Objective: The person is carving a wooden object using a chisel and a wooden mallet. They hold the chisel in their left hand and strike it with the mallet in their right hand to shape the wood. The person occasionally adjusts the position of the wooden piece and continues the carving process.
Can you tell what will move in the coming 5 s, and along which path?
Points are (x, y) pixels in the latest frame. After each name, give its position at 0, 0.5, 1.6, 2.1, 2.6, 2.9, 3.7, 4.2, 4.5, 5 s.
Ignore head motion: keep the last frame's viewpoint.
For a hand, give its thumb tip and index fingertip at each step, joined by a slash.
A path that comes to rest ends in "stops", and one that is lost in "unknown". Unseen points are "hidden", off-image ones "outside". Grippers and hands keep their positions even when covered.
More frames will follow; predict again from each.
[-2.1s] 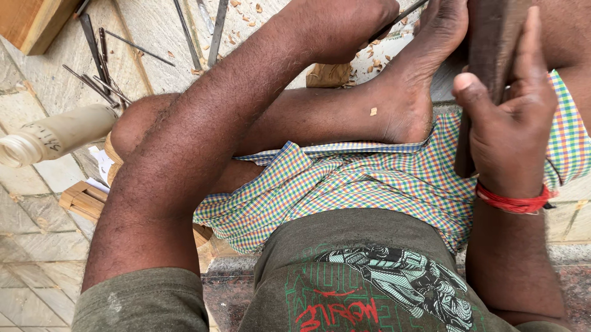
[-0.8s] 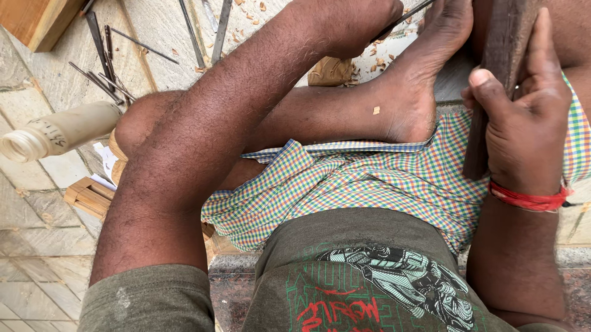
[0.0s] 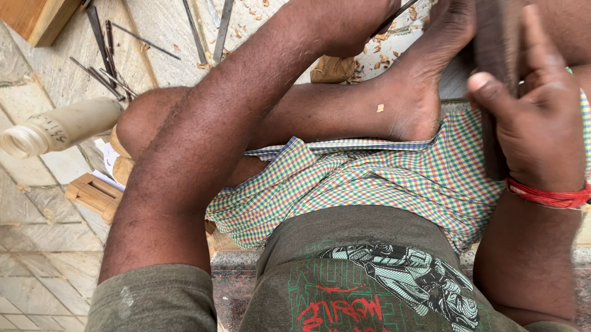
dark wooden mallet: (497, 51) (515, 49) (474, 51) (474, 45) (473, 39) (466, 40) (478, 71) (499, 78) (504, 80) (493, 74)
thin metal chisel: (395, 15) (388, 18) (377, 21) (367, 23) (358, 24) (355, 24) (367, 21) (386, 21) (390, 23) (396, 27)
left hand: (358, 37)/(377, 17) (368, 27)/(383, 9) (352, 36)/(365, 18) (342, 40)/(358, 12) (344, 42)/(350, 12) (338, 48)/(345, 22) (357, 49)/(356, 27) (368, 34)/(386, 11) unknown
right hand: (472, 81)/(527, 11) (488, 73)/(540, 11) (452, 91)/(491, 12) (458, 88)/(495, 8) (447, 81)/outside (450, 82)/outside (453, 110)/(482, 39) (475, 114)/(509, 50) (475, 112)/(510, 50) (458, 111)/(529, 47)

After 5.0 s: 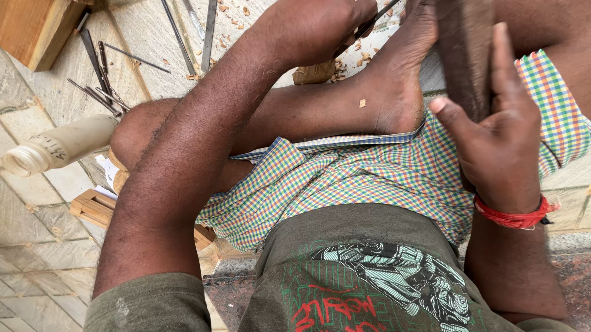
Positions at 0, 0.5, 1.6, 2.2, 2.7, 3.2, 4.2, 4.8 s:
dark wooden mallet: (466, 60) (483, 52) (482, 49) (476, 47) (469, 47) (481, 42) (470, 35) (466, 27)
thin metal chisel: (373, 20) (377, 17) (379, 15) (376, 15) (375, 16) (371, 18) (367, 12) (357, 13)
left hand: (357, 25)/(362, 19) (358, 27)/(367, 15) (352, 27)/(364, 15) (344, 33)/(357, 18) (349, 31)/(361, 20) (345, 30)/(354, 20) (333, 39)/(346, 23) (332, 40)/(340, 23)
right hand: (436, 100)/(500, 29) (448, 81)/(522, 9) (451, 81)/(511, 2) (452, 86)/(503, 4) (446, 95)/(494, 16) (447, 77)/outside (446, 77)/outside (444, 71)/(476, 2)

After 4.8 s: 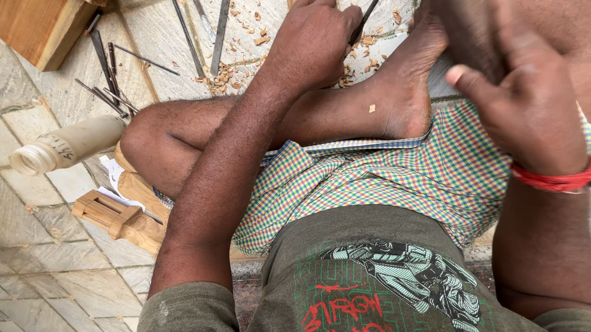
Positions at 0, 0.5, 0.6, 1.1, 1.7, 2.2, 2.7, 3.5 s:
dark wooden mallet: (471, 35) (476, 33) (454, 33) (467, 28) (416, 21) (437, 23) outside outside
thin metal chisel: (364, 20) (355, 22) (352, 25) (348, 24) (338, 39) (324, 41) (310, 23) (357, 47)
left hand: (339, 46)/(347, 30) (335, 42)/(341, 30) (334, 44)/(340, 30) (337, 51)/(334, 34) (332, 58)/(332, 43) (332, 62)/(328, 52) (309, 35)/(307, 27) (339, 27)/(349, 17)
right hand: (450, 76)/(481, 12) (446, 69)/outside (446, 81)/(468, 6) (443, 64)/(466, 4) (441, 79)/outside (448, 97)/outside outside/(575, 104) outside

